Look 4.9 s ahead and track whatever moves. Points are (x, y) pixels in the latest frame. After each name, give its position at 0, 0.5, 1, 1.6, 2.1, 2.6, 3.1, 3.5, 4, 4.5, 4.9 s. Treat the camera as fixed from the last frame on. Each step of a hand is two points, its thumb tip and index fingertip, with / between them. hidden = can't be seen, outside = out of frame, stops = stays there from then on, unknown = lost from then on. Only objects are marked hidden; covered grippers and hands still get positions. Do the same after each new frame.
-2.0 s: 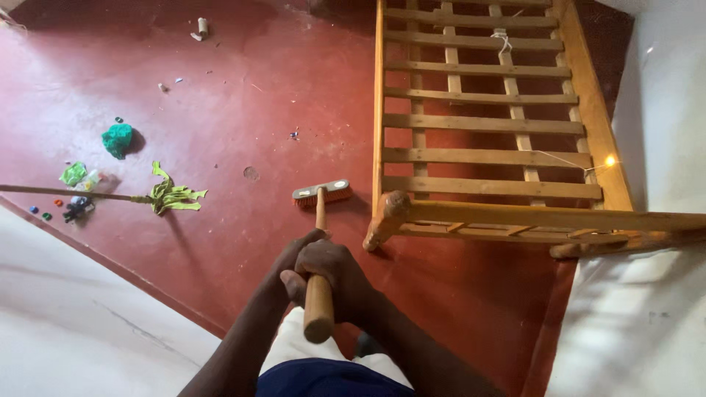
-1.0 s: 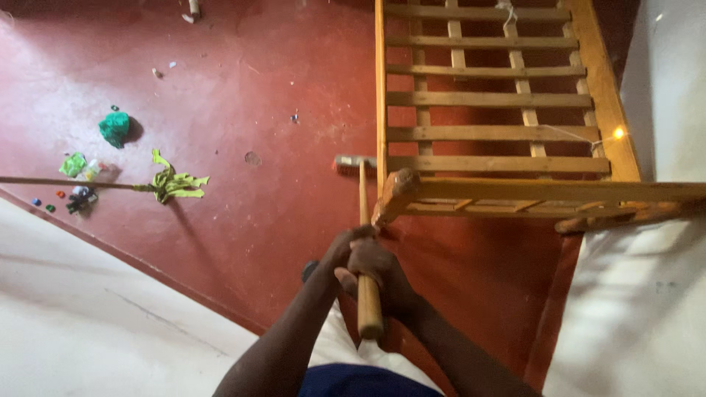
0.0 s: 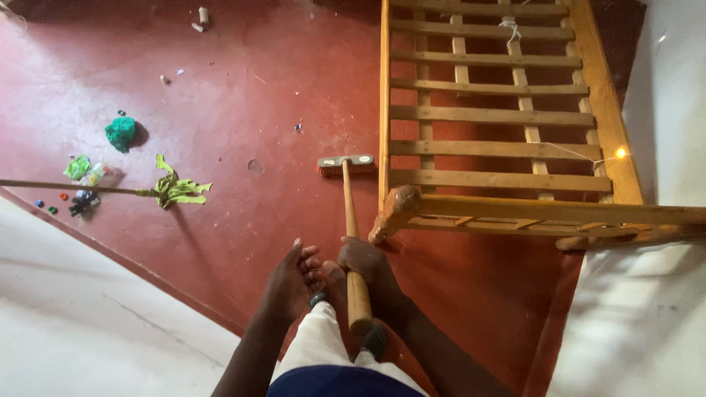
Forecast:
wooden-handled broom: (350, 207) (361, 192) (335, 153) (342, 130) (375, 108) (421, 85) (439, 78) (439, 64) (422, 43) (423, 33) (418, 27)
left hand: (296, 242)/(314, 252) (307, 233)/(322, 245) (295, 203)/(310, 215) (300, 177)/(316, 190) (327, 162)/(342, 175) (369, 141)/(384, 154) (381, 131)/(396, 144) (379, 118)/(395, 130) (369, 104)/(386, 116) (348, 114)/(365, 125) (358, 109)/(373, 119)
right hand: (330, 269)/(344, 275) (344, 236)/(361, 247) (306, 207)/(333, 214) (349, 167)/(357, 182) (392, 146)/(394, 161) (438, 124)/(441, 136) (459, 122)/(464, 134) (479, 102)/(477, 116) (412, 86)/(424, 90) (431, 60)/(436, 76) (449, 73)/(448, 83)

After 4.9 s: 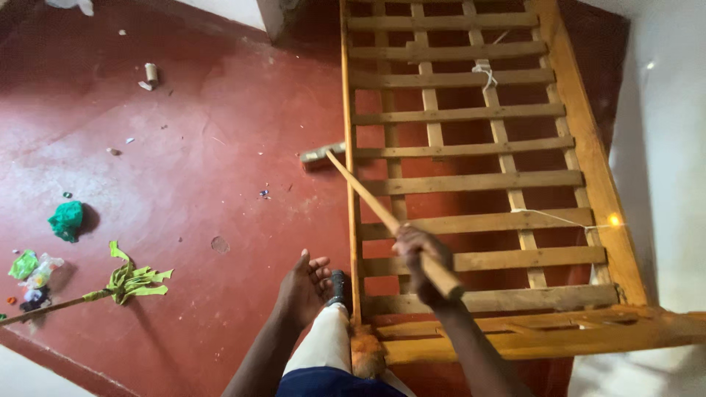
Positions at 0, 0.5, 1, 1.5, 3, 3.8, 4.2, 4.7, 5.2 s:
wooden-handled broom: (360, 190) (348, 210) (357, 179) (354, 194) (312, 310) (258, 292) (206, 262) (174, 207) (181, 194)
left hand: (304, 255)/(324, 265) (307, 240)/(329, 250) (303, 243)/(323, 253) (291, 241)/(314, 248) (281, 289)/(307, 296) (257, 316)/(283, 318) (226, 307)/(252, 307) (207, 270)/(233, 275) (211, 249)/(234, 257)
right hand: (402, 255)/(403, 262) (317, 284)/(336, 292) (387, 233)/(382, 236) (431, 224)/(429, 231) (314, 373)/(340, 379) (276, 373)/(298, 370) (230, 340)/(249, 337) (192, 283)/(201, 283) (178, 258)/(192, 264)

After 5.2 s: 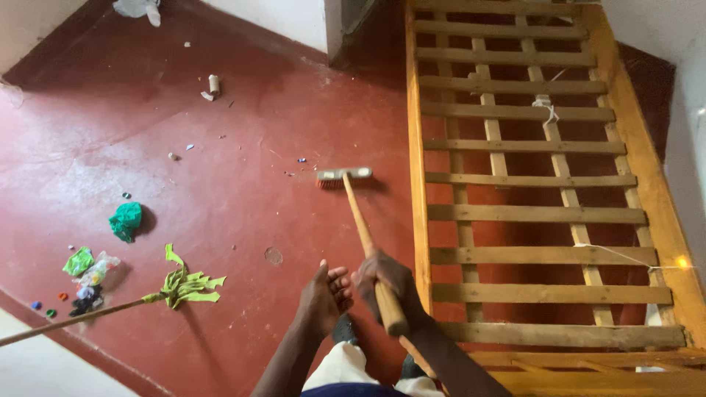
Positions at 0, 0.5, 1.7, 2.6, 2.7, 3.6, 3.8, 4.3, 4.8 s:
wooden-handled broom: (357, 215) (370, 211) (469, 131) (469, 83) (468, 77) (389, 85) (407, 106) (455, 129) (427, 117)
left hand: (323, 262)/(344, 273) (318, 263)/(339, 273) (386, 191)/(401, 205) (410, 135)/(424, 149) (408, 131)/(422, 145) (403, 119)/(412, 130) (405, 135)/(418, 146) (448, 191)/(450, 206) (419, 172)/(420, 182)
right hand: (355, 277)/(370, 284) (367, 265)/(382, 275) (473, 168)/(479, 179) (543, 115)/(536, 124) (545, 108)/(538, 116) (436, 101)/(443, 108) (436, 122)/(443, 131) (497, 151)/(496, 160) (464, 139)/(467, 147)

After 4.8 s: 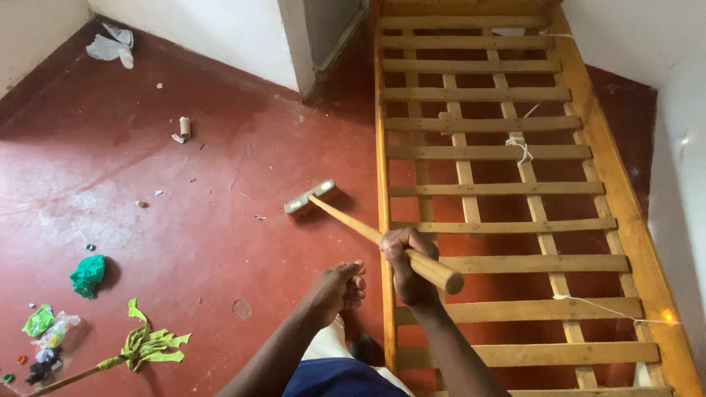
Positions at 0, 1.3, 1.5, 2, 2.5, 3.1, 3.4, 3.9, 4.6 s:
wooden-handled broom: (350, 222) (315, 161) (300, 151) (271, 126) (270, 115) (302, 80) (289, 67) (274, 77) (233, 193)
left hand: (357, 263)/(360, 273) (334, 214)/(337, 220) (325, 203)/(327, 208) (293, 182)/(296, 187) (286, 185)/(289, 190) (301, 146)/(305, 150) (304, 142)/(305, 146) (297, 149)/(305, 152) (252, 222)/(262, 225)
right hand: (390, 248)/(394, 255) (363, 175)/(362, 186) (350, 170)/(349, 182) (299, 154)/(304, 161) (301, 138)/(306, 147) (360, 68)/(360, 82) (333, 70)/(336, 83) (305, 78)/(310, 85) (221, 253)/(238, 245)

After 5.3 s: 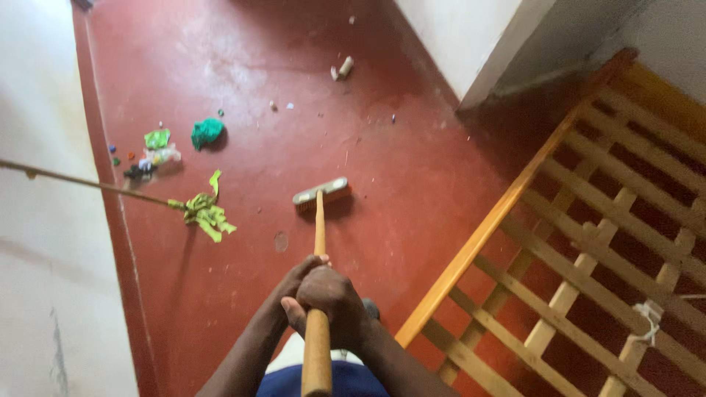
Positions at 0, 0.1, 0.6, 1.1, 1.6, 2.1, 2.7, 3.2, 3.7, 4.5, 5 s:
wooden-handled broom: (320, 229) (320, 235) (287, 269) (247, 302) (243, 297) (266, 274) (216, 300) (212, 289) (152, 342) (137, 355) (187, 316)
left hand: (325, 253)/(328, 266) (322, 259)/(325, 272) (293, 299)/(308, 293) (242, 327)/(250, 329) (225, 320)/(233, 318) (211, 317)/(220, 310) (205, 322)/(215, 313) (189, 332)/(197, 332) (154, 361)/(160, 360) (108, 382)/(115, 384) (140, 374)/(147, 374)
right hand: (288, 307)/(309, 312) (286, 312)/(312, 318) (232, 348)/(258, 357) outside (213, 360)/(232, 367) (248, 346)/(266, 348) (222, 374)/(237, 384) (220, 339)/(239, 347) (173, 373)/(193, 388) outside (184, 387)/(206, 378)

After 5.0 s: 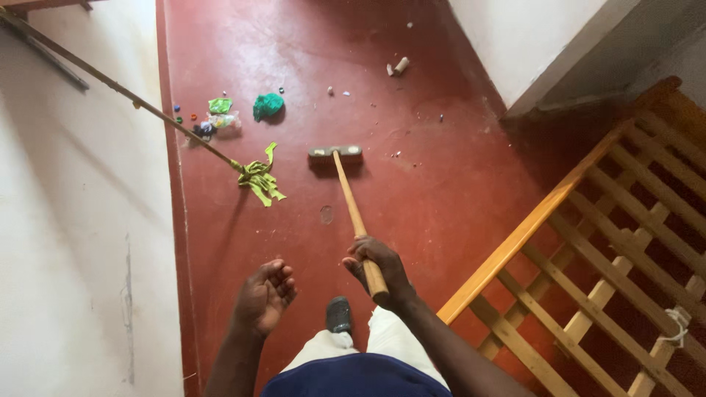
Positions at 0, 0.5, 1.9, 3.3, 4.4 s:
wooden-handled broom: (350, 201) (354, 214) (378, 199) (267, 350) (275, 377)
left hand: (275, 262)/(280, 264) (286, 260)/(292, 263) (287, 231)/(291, 234) (230, 325)/(242, 324) (197, 394)/(209, 391)
right hand: (345, 258)/(359, 256) (323, 276)/(344, 285) (365, 244)/(380, 229) outside outside

